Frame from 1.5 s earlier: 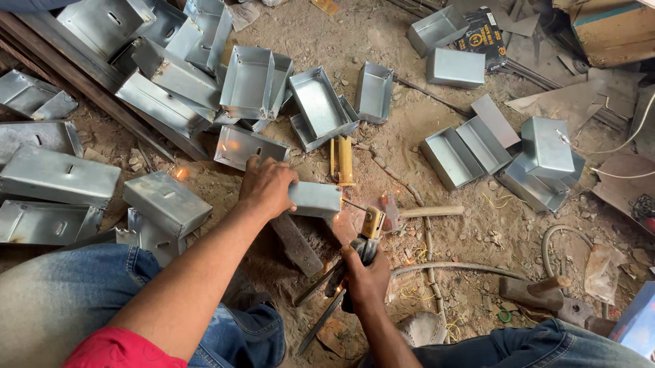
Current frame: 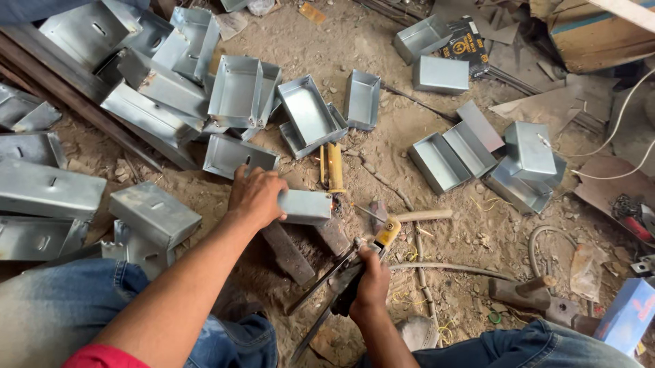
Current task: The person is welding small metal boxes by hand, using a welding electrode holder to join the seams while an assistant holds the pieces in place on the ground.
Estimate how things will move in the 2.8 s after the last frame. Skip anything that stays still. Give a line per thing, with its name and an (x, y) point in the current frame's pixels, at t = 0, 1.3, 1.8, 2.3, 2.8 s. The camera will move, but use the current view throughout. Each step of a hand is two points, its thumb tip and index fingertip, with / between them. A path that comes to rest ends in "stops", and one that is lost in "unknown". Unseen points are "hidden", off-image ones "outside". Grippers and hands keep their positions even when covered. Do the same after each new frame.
yellow and black electrode holder: (375, 255) (358, 246) (367, 249) (360, 255) (358, 255)
right hand: (364, 248)/(360, 254) (340, 253)/(344, 258) (345, 249)/(352, 254) (339, 260)/(347, 264) (336, 262)/(345, 264)

